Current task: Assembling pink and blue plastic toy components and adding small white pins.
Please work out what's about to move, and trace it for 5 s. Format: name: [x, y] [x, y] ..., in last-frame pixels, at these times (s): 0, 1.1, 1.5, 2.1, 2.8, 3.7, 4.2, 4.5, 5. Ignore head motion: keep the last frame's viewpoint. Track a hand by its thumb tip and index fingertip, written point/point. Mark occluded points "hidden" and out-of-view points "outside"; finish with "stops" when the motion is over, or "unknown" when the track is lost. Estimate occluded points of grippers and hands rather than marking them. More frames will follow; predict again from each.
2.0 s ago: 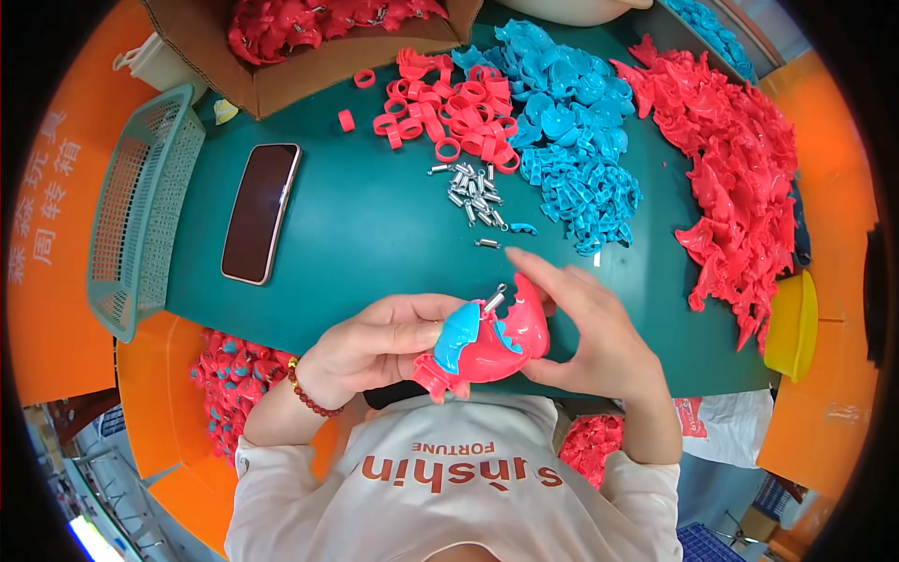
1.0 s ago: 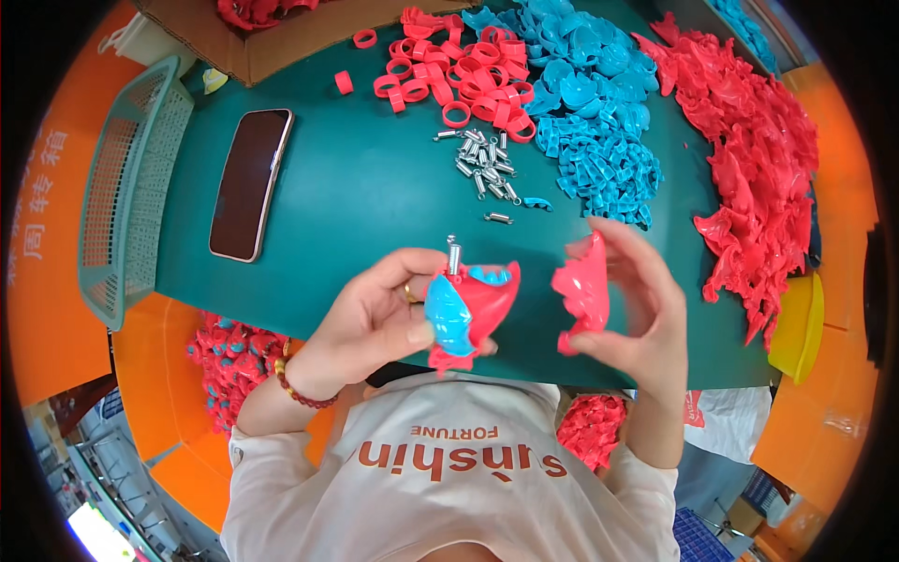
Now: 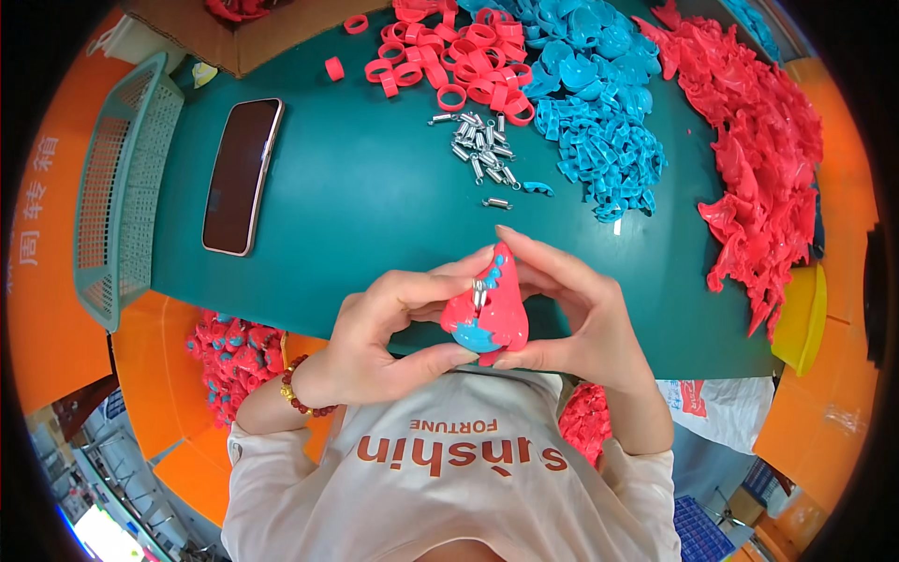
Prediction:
pink toy body with blue belly and spring: [471, 312] [526, 303] [539, 311] [569, 277] [555, 253] [557, 278] [536, 297] [513, 308] [271, 356]
pink toy shell half: [507, 312] [536, 334] [541, 342] [567, 307] [551, 282] [554, 308] [533, 329] [512, 329] [278, 368]
pink plastic ring: [451, 97] [451, 97] [451, 97] [460, 88] [491, 239] [474, 251] [482, 294] [372, 326] [238, 365]
left hand: [464, 369]/[468, 286] [482, 356]/[490, 278] [483, 350]/[511, 283] [459, 98]/[448, 86] [467, 217]/[488, 194] [470, 280]/[473, 238] [471, 326]/[487, 264] [488, 364]/[510, 265] [282, 390]/[288, 338]
right hand: [495, 365]/[503, 230] [497, 368]/[542, 263] [513, 366]/[524, 273] [531, 322]/[563, 239] [511, 300]/[553, 212] [513, 324]/[552, 232] [492, 359]/[533, 247] [492, 369]/[514, 270] [461, 366]/[436, 316]

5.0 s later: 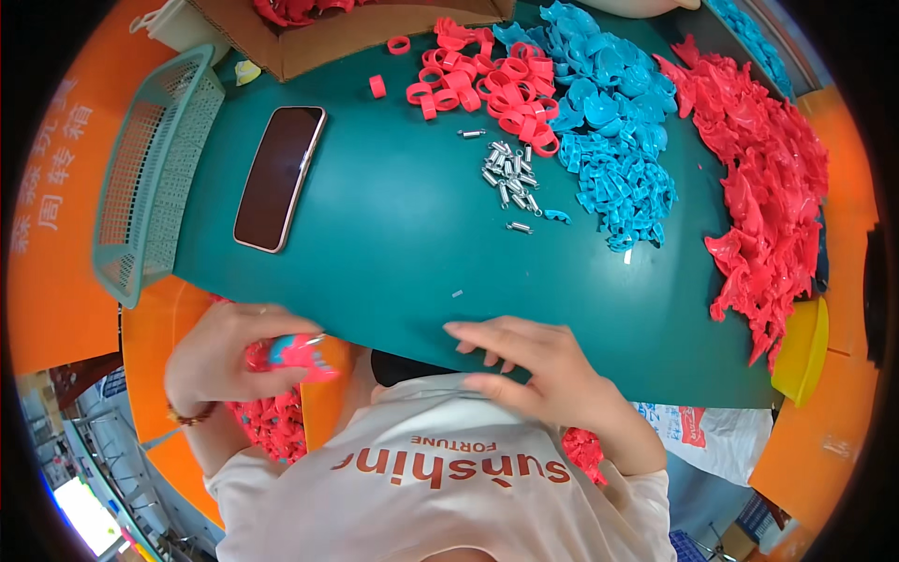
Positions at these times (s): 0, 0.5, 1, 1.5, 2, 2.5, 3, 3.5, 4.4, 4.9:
pink toy half with spring: hidden hidden hidden [364, 103] [426, 200] [448, 210] [464, 274] [506, 320] [490, 297] [491, 301]
pink toy half with spring: hidden hidden hidden [335, 63] [381, 159] [412, 151] stops
pink toy half with spring: hidden hidden hidden [387, 22] [361, 59] stops
small blue spine piece: [556, 215] [556, 215] [556, 215] [551, 212] [549, 231] [550, 234] [551, 253] [525, 286] [513, 290] [518, 279]
left hand: [297, 387]/[308, 338] [329, 49]/[328, 27] outside [322, 86]/[327, 54] [381, 191]/[348, 116] [441, 233]/[447, 180] [457, 283]/[473, 239] [494, 369]/[525, 266] [499, 352]/[509, 308] [510, 371]/[500, 309]
right hand: [473, 377]/[455, 328] [489, 352]/[475, 335] [509, 348]/[498, 329] [570, 228]/[565, 211] [576, 249]/[563, 227] [566, 248]/[562, 232] [572, 262]/[569, 252] [540, 306]/[547, 290] [521, 313]/[523, 308] [533, 297]/[540, 293]

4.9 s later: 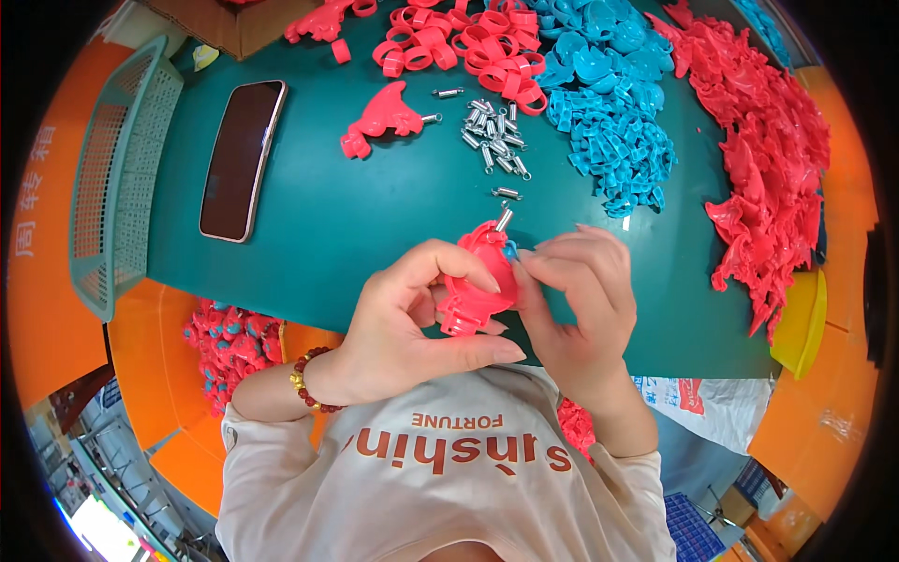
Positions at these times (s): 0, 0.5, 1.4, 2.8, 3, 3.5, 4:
pink toy half with spring: [480, 278] [476, 301] [481, 271] [467, 300] [463, 306] stops
small blue spine piece: [510, 251] [507, 291] [518, 274] hidden hidden hidden [501, 319]
blue belly piece: hidden hidden [589, 56] [475, 259] [466, 274] [463, 270] [454, 271]
left hand: [505, 355]/[491, 287] [469, 376]/[466, 323] [479, 313]/[502, 223] [405, 185]/[504, 264] [404, 164]/[504, 258] [418, 161]/[508, 252] [429, 167]/[507, 256]
right hand: [527, 271]/[535, 267] [509, 320]/[504, 284] [586, 62]/[584, 34] [513, 259]/[501, 247] [514, 274]/[498, 264] [510, 278]/[493, 265] [502, 273]/[487, 259]

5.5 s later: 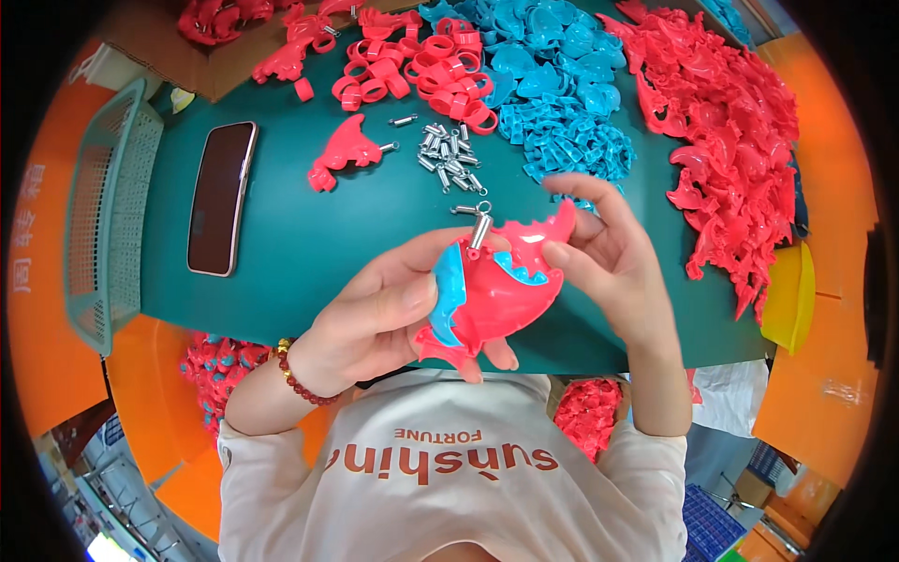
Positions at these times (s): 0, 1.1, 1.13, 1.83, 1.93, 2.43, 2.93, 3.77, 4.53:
pink toy half with spring: [492, 298] [439, 285] [439, 285] [434, 318] [435, 319] [442, 289] [442, 314] [487, 273] [522, 244]
small blue spine piece: [521, 271] [466, 259] [466, 259] [466, 289] [467, 292] [475, 248] hidden hidden hidden
blue belly piece: [448, 292] [429, 322] [429, 322] [439, 358] [440, 361] [454, 312] [468, 309] [502, 286] [527, 259]
pink toy shell half: [541, 233] [475, 300] [475, 300] [481, 326] [482, 327] [488, 292] [502, 313] [508, 320] [522, 286]
left hand: [418, 279]/[491, 239] [446, 355]/[447, 245] [445, 355]/[446, 246] [451, 378]/[448, 280] [450, 379]/[449, 286] [469, 386]/[442, 239] [442, 394]/[450, 247] [461, 355]/[447, 255] [454, 108]/[444, 86]
right hand: [556, 251]/[546, 202] [462, 362]/[479, 207] [462, 358]/[478, 206] [475, 366]/[474, 233] [484, 388]/[476, 244] [473, 372]/[481, 223] [485, 364]/[472, 266] [483, 356]/[517, 249] [497, 298]/[524, 218]

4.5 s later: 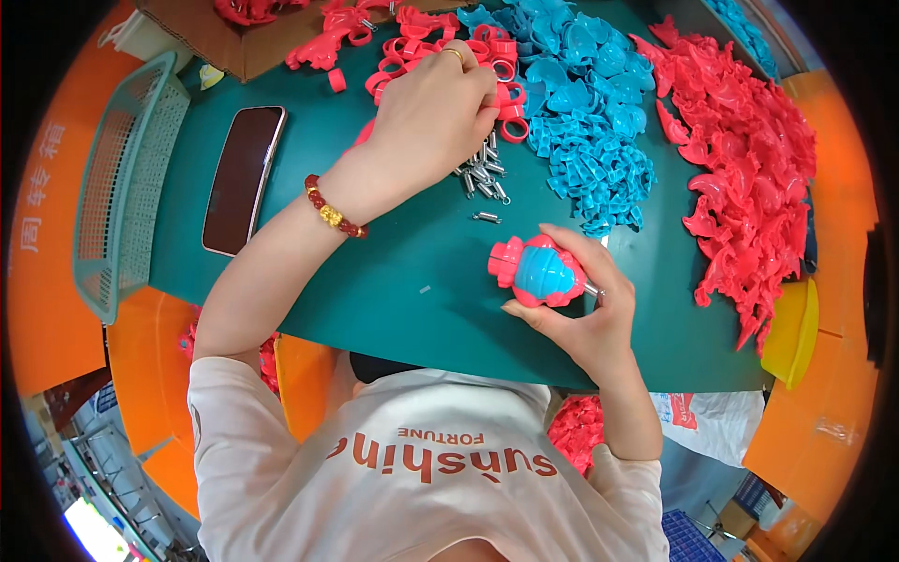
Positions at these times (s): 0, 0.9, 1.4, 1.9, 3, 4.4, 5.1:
pink toy half with spring: [541, 256] [574, 272] [501, 301] [455, 324] [383, 283] hidden hidden
pink toy half with spring: [365, 133] [365, 133] [365, 133] [365, 133] [365, 133] [365, 133] [366, 217]
blue belly piece: [544, 271] [587, 292] [498, 313] [415, 323] [371, 317] hidden hidden
pink toy shell half: [537, 296] [569, 324] [516, 341] [455, 345] [400, 289] hidden hidden
pink plastic ring: [497, 98] [518, 284] [453, 315] [432, 369] [402, 346] hidden hidden
left hand: [485, 115]/[479, 92] [501, 315]/[525, 249] [496, 366]/[523, 249] [433, 357]/[458, 291] [333, 261]/[400, 250] [334, 222]/[332, 184] [357, 208]/[400, 183]
right hand: [510, 306]/[545, 230] [525, 354]/[572, 235] [476, 374]/[503, 262] [444, 376]/[457, 316] [406, 372]/[391, 224] [467, 289]/[449, 266] [541, 191]/[540, 173]

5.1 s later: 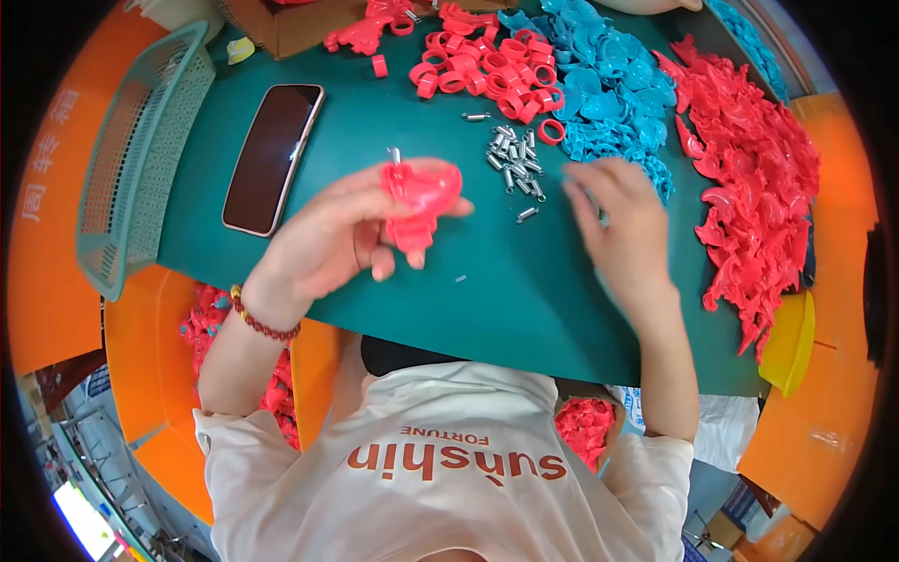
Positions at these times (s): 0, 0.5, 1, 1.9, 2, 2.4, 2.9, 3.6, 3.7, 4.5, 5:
pink toy half with spring: [420, 200] [470, 259] [459, 254] [459, 289] [461, 289] [466, 297] [485, 313] [491, 329] [492, 332] [497, 286] [484, 273]
small blue spine piece: hidden hidden [534, 224] [533, 250] [536, 231] [544, 235] stops
small blue spine piece: hidden hidden [521, 237] [528, 255] [529, 257] [534, 263] [550, 281] [510, 295] [509, 302] [526, 279] [512, 271]
left hand: [407, 191]/[442, 172] [471, 310]/[487, 211] [459, 260]/[473, 216] [463, 276]/[479, 242] [469, 273]/[486, 248] [475, 272]/[485, 256] [495, 299]/[491, 296] [502, 326]/[509, 252] [497, 328]/[504, 258] [429, 234]/[525, 263] [427, 211]/[509, 257]
right hand: [574, 193]/[574, 176] [580, 145]/[590, 138] [541, 243]/[534, 217] [542, 261]/[530, 232] [539, 269]/[529, 238] [539, 291]/[540, 263] [564, 300]/[565, 283] [526, 313]/[529, 306] [528, 316]/[529, 304] [649, 196]/[646, 185] [682, 135]/[685, 122]

